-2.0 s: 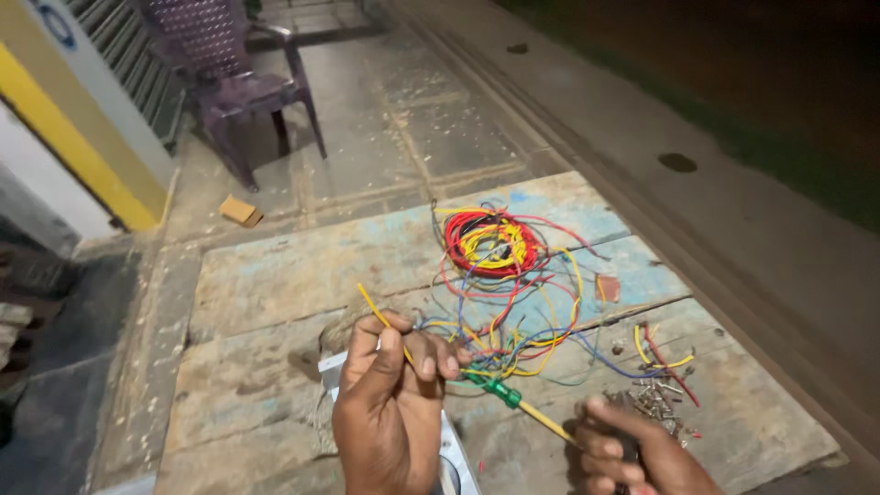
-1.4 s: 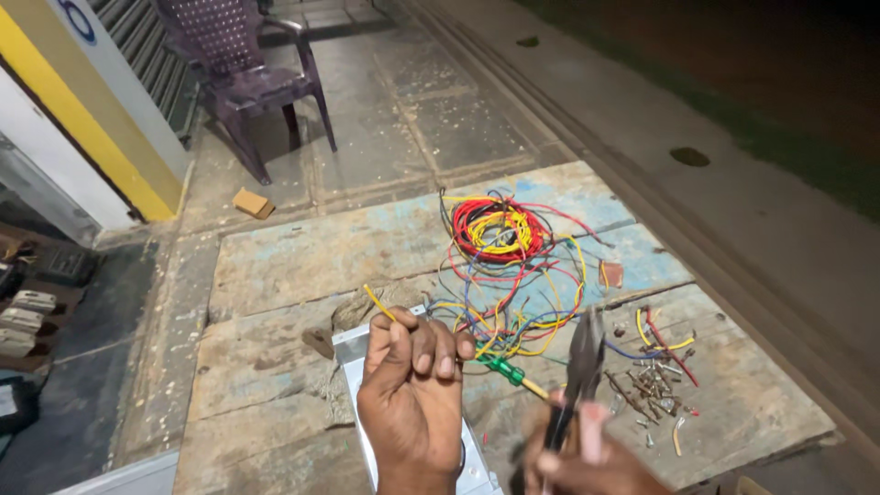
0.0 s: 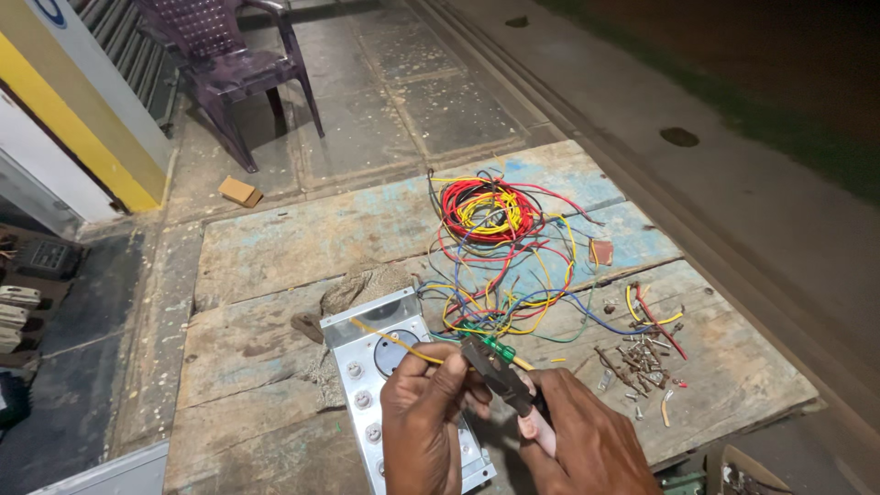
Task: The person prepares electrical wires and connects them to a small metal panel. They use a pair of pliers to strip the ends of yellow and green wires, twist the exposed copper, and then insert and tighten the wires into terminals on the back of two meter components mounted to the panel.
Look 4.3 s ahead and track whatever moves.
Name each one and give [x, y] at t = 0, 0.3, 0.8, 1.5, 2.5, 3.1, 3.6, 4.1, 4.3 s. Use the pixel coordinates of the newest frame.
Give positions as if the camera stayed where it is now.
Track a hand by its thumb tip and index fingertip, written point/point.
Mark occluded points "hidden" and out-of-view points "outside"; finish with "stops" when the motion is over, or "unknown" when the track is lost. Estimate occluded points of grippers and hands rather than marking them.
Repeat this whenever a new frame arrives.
pliers with pink handles: [521, 400] [530, 401] [528, 403] [541, 409] [568, 431] [577, 462] [584, 474] [643, 389] [665, 358]
short yellow wire: [413, 351] [420, 370] [449, 400] [472, 394] [539, 394] [506, 415] [436, 395] [377, 379] [350, 371]
left hand: [458, 357]/[466, 354] [475, 370]/[482, 366] [491, 374]/[493, 364] [506, 381]/[507, 394] [529, 408]/[522, 377] [474, 408]/[507, 422] [556, 491]/[555, 494] [442, 372]/[443, 390] [353, 353]/[361, 372]
right hand: [529, 437]/[527, 375] [532, 427]/[533, 374] [534, 443]/[527, 394] [545, 445]/[536, 410] [576, 369]/[538, 380] [563, 431]/[558, 435] [608, 492]/outside [673, 322]/[687, 359] [683, 270]/[685, 311]

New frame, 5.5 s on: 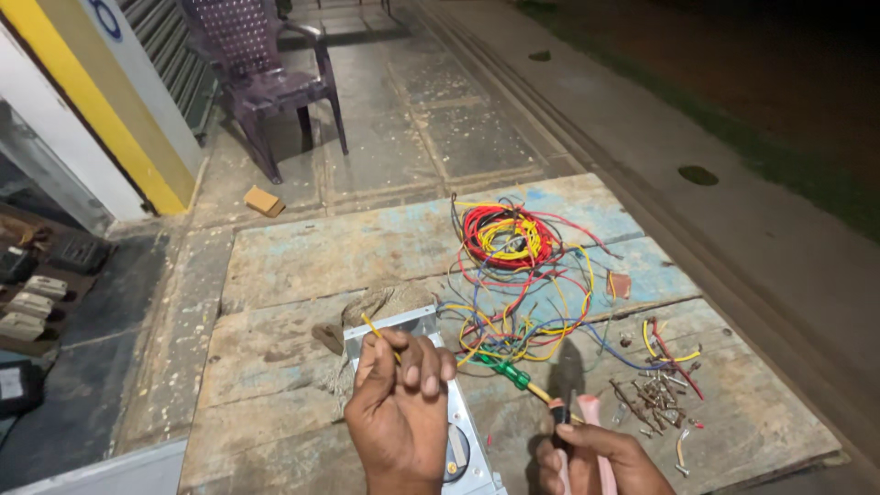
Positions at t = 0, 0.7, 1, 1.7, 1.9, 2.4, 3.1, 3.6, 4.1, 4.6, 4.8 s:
pliers with pink handles: [573, 412] [522, 411] [517, 409] [523, 412] [524, 414] [541, 420] [567, 446] [573, 488] [616, 425] [647, 381] [596, 427]
short yellow wire: [401, 360] [428, 352] [437, 358] [470, 396] [475, 418] [467, 394] [530, 387] [508, 434] [454, 400] [406, 370] [380, 354]
left hand: [376, 344]/[397, 346] [407, 346]/[422, 345] [418, 354]/[437, 352] [482, 379]/[486, 370] [483, 383]/[489, 375] [501, 383]/[502, 390] [513, 400]/[521, 383] [478, 428]/[507, 447] [504, 428]/[513, 435] [355, 345]/[384, 353] [335, 332]/[364, 334]
right hand: [566, 427]/[550, 406] [538, 469]/[515, 407] [530, 464]/[507, 417] [528, 466]/[518, 416] [527, 462]/[518, 413] [540, 475]/[524, 419] [564, 374]/[532, 374] [576, 456]/[557, 458] [631, 423]/[641, 459] [660, 311]/[643, 358] [572, 382]/[565, 416]

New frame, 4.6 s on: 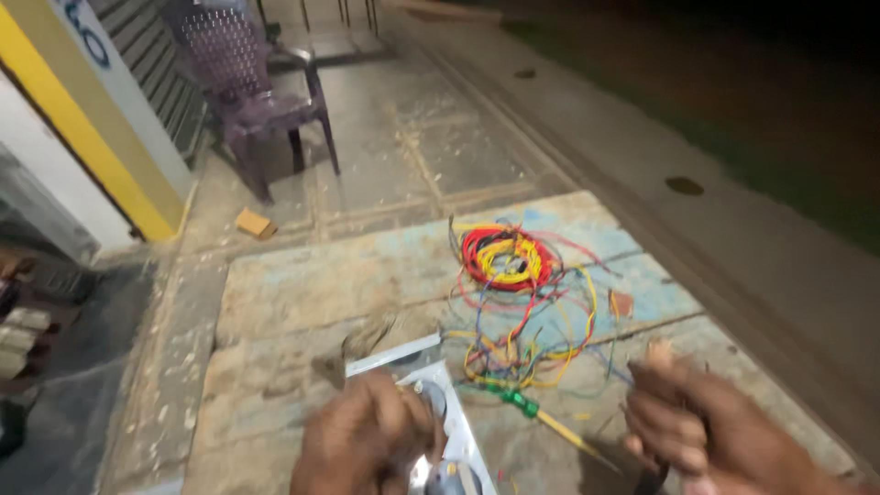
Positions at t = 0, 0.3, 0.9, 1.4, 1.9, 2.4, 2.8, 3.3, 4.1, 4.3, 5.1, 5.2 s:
pliers with pink handles: [667, 419] [618, 472] [549, 429] [554, 432] [578, 421] [593, 409] [575, 438] [559, 459] [547, 445] [547, 451] stops
short yellow wire: [422, 415] [394, 397] [458, 420] [467, 433] [475, 427] [459, 429] [456, 411] [483, 401] [485, 425] [484, 440] stops
left hand: [370, 390]/[399, 397] [347, 373]/[377, 375] [391, 400]/[421, 405] [401, 415]/[430, 420] [399, 429]/[423, 426] [387, 423]/[410, 420] [398, 412]/[418, 402] [432, 406]/[453, 397] [511, 421]/[514, 411] [514, 426]/[515, 419] [511, 425]/[517, 437] [512, 428]/[516, 439]
right hand: [678, 346]/[662, 395] [591, 422]/[585, 459] [527, 408]/[515, 408] [531, 415]/[520, 414] [561, 387]/[554, 386] [595, 382]/[581, 384] [570, 462]/[537, 426] outside/[545, 486] [550, 493]/[542, 446] outside/[531, 450] outside/[538, 463] outside/[537, 470]

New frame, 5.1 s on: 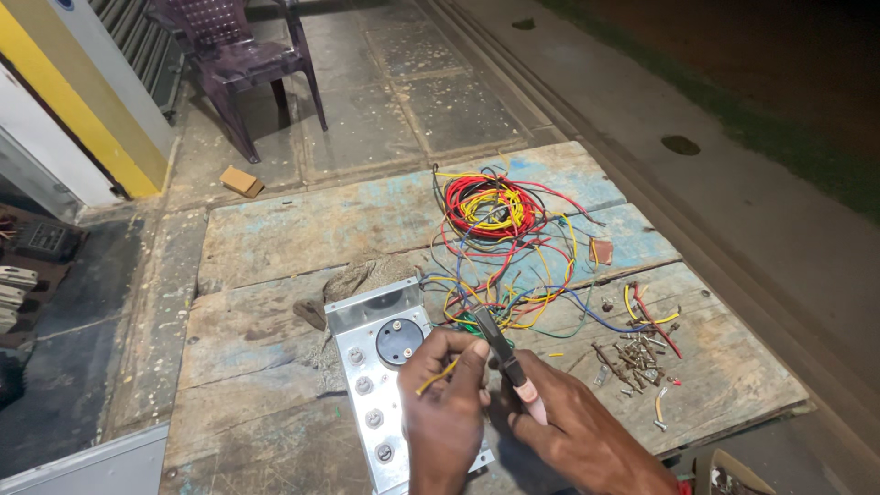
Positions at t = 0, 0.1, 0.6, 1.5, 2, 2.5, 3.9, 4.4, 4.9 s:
pliers with pink handles: [516, 375] [515, 372] [514, 380] [523, 405] [549, 436] [663, 370] [515, 400] [512, 400] [508, 400]
short yellow wire: [454, 366] [457, 361] [474, 358] [499, 370] hidden hidden [393, 347] [421, 353] [465, 374]
left hand: [483, 345]/[488, 356] [483, 346]/[487, 356] [484, 353]/[485, 347] [476, 379]/[493, 378] [516, 438]/[524, 443] unknown
right hand: [513, 417]/[508, 380] [514, 417]/[507, 387] [519, 426]/[502, 400] [527, 351]/[506, 357] [568, 419]/[545, 434] [624, 346]/[611, 384] [521, 428]/[522, 375] [477, 369]/[466, 367] [484, 357]/[471, 358]

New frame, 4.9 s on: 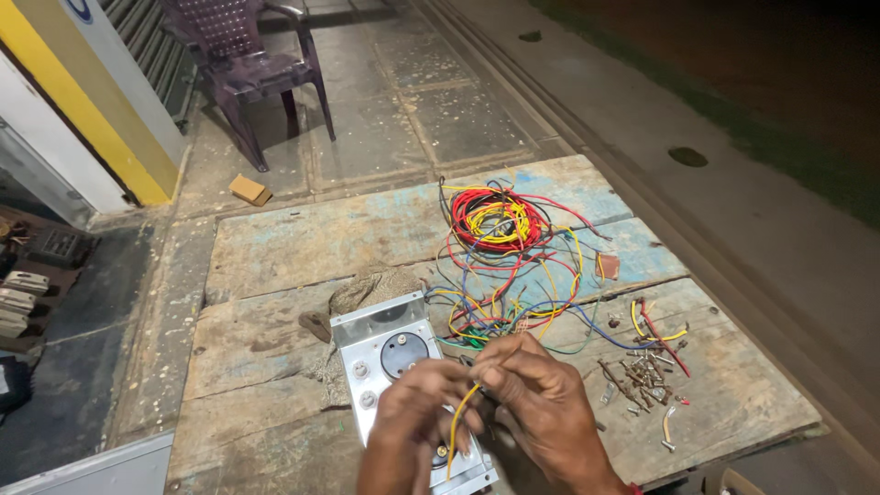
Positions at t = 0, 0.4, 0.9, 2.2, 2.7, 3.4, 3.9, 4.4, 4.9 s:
short yellow wire: [470, 393] [485, 392] [496, 396] [433, 462] [403, 457] [389, 433] [388, 438] [384, 443] [381, 443]
left hand: [433, 377]/[465, 379] [487, 407]/[496, 432] [491, 424]/[498, 455] [402, 406]/[405, 411] [382, 391]/[377, 406] [359, 363]/[354, 372] [360, 358]/[352, 364] stops
right hand: [490, 376]/[476, 377] [493, 371]/[482, 378] [516, 345]/[501, 355] [410, 434]/[408, 434] [389, 453]/[389, 405] [406, 450]/[409, 442] [406, 461]/[407, 450] [398, 466]/[399, 455] [395, 470]/[394, 454]

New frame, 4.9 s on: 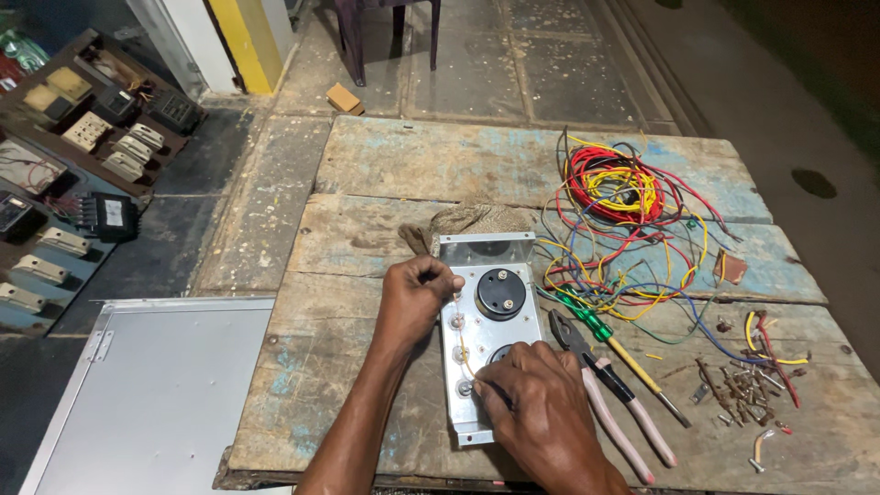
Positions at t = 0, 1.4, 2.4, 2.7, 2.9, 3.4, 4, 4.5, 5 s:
short yellow wire: [466, 363] [463, 351] [464, 347] [463, 347] [463, 347] [463, 347] [467, 364] [471, 362] [528, 330]
left hand: [463, 280]/[455, 286] [455, 272]/[456, 281] [451, 268]/[457, 277] [449, 268]/[455, 278] [450, 269]/[457, 277] [443, 308]/[450, 286] [456, 371]/[466, 352] [451, 363]/[459, 348] [502, 342]/[506, 327]
right hand: [481, 390]/[482, 376] [487, 388]/[474, 359] [484, 387]/[475, 356] [481, 387]/[472, 358] [481, 387]/[472, 357] [484, 388]/[472, 357] [484, 391]/[472, 360] [488, 385]/[482, 360] [594, 419]/[620, 362]

